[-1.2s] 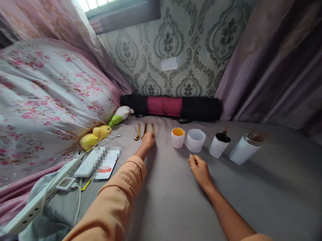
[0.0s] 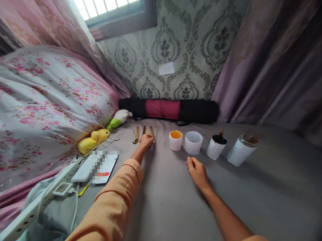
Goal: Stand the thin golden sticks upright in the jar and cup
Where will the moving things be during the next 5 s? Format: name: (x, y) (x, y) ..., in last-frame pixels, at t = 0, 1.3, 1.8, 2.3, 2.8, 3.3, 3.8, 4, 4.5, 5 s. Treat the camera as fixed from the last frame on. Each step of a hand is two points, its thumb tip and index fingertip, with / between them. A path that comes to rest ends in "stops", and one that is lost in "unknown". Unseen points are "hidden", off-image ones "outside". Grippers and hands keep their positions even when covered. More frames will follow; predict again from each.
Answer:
thin golden stick: (152, 132) (155, 136) (157, 141) (160, 143) (169, 141) (179, 145) (192, 149) (193, 152) (194, 155) (194, 156)
left hand: (154, 139)/(153, 139) (160, 143)/(161, 141) (162, 146)/(163, 145) (167, 153)/(168, 151) (173, 160)/(177, 156) (174, 163)/(178, 158) stops
right hand: (188, 159)/(187, 165) (188, 159)/(187, 166) (188, 159)/(187, 166) (188, 159)/(187, 166) (188, 158)/(187, 164) (189, 159)/(186, 160) stops

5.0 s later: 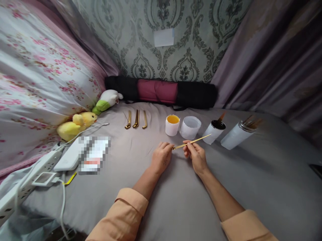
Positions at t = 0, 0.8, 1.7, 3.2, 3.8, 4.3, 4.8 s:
thin golden stick: (193, 141) (195, 141) (192, 145) (194, 144) (196, 144) (199, 144) (215, 138)
left hand: (172, 149)/(175, 146) (174, 145)/(177, 148) (181, 154)/(183, 155) (181, 154)/(183, 156) (180, 153)/(182, 154) (179, 153)/(182, 154) (176, 151)/(179, 151)
right hand: (189, 143)/(184, 142) (192, 142)/(188, 142) (193, 143)/(189, 144) (214, 131)/(207, 131) (216, 132)/(211, 134) (222, 133)/(215, 135) (248, 125)/(240, 128)

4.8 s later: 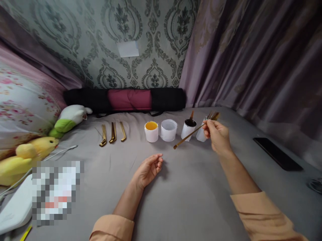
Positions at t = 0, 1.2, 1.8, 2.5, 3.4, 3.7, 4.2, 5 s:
thin golden stick: (189, 135) (209, 113) (200, 115) (192, 116) (191, 116) (191, 116) (192, 116) (194, 118)
right hand: (209, 120)/(204, 123) (238, 99)/(231, 100) (214, 101)/(210, 103) (197, 107)/(194, 109) (192, 111)/(189, 113) (192, 111)/(189, 111) (195, 110)/(193, 107) (193, 123)/(188, 125)

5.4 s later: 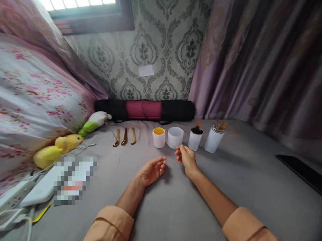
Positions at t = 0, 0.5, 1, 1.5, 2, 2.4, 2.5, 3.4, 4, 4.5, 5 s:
left hand: (163, 160)/(165, 159) (161, 156)/(162, 156) (155, 151)/(154, 152) (143, 145)/(143, 145) (133, 142)/(135, 142) (134, 141)/(135, 140) stops

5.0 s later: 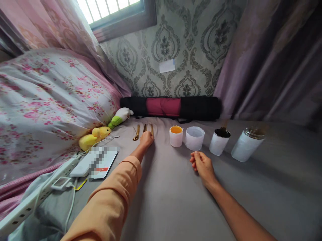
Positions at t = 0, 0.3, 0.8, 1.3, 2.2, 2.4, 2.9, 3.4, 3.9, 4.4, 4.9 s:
thin golden stick: (152, 131) (153, 131) (156, 131) (158, 135) (164, 139) (170, 136) (188, 138) (195, 145) (194, 147) (194, 147) (196, 149)
left hand: (152, 136)/(153, 137) (153, 135)/(153, 137) (158, 135)/(159, 137) (163, 142)/(164, 140) (174, 154)/(175, 151) (176, 158)/(180, 153) (182, 164)/(188, 160) (186, 167)/(192, 166) (188, 168)/(193, 169) (191, 168)/(194, 166) (187, 168)/(191, 164)

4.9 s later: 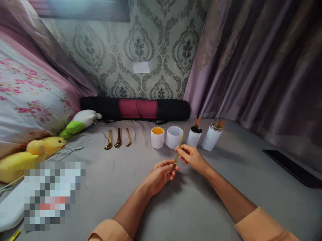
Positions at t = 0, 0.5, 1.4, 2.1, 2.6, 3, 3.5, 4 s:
thin golden stick: (180, 146) (182, 144) (185, 149) (203, 138) (216, 120) (208, 120) (203, 120) (201, 124)
left hand: (175, 166)/(177, 162) (174, 167)/(176, 163) (174, 167)/(176, 165) (167, 160)/(171, 161) (165, 159)/(169, 160) stops
right hand: (178, 149)/(176, 151) (181, 146)/(178, 146) (195, 132)/(193, 136) (223, 121)/(221, 123) (238, 104)/(234, 107) (223, 102)/(220, 104) (210, 109)/(207, 111) (205, 115)/(203, 117)

